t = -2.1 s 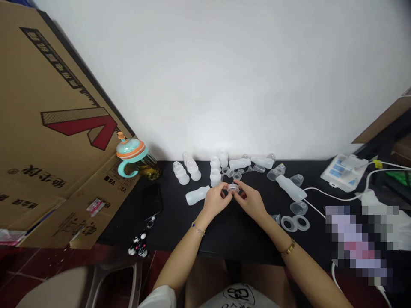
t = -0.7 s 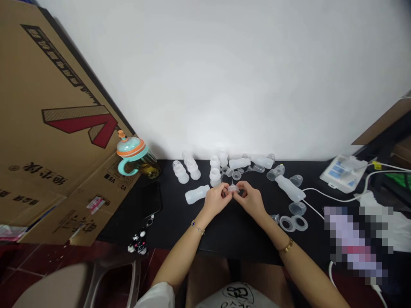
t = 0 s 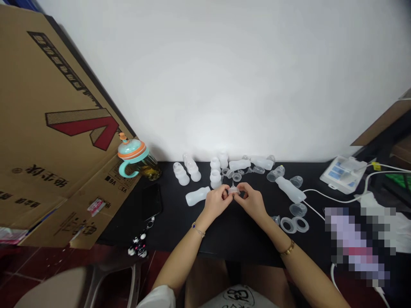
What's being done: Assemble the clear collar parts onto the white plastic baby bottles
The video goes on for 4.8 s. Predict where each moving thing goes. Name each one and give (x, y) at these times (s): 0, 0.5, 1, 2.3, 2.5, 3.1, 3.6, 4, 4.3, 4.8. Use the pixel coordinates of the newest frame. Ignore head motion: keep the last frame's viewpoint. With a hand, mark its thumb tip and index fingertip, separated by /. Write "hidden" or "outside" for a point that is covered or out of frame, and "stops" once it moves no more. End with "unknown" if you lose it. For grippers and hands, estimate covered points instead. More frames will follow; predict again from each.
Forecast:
left hand: (231, 193)/(230, 191) (231, 194)/(230, 191) (230, 193)/(230, 191) (230, 192)/(229, 191) (230, 193)/(229, 192) (231, 192)/(230, 191) (230, 190)/(226, 198) (229, 189)/(226, 197) (232, 189)/(230, 196) (233, 190)/(231, 188)

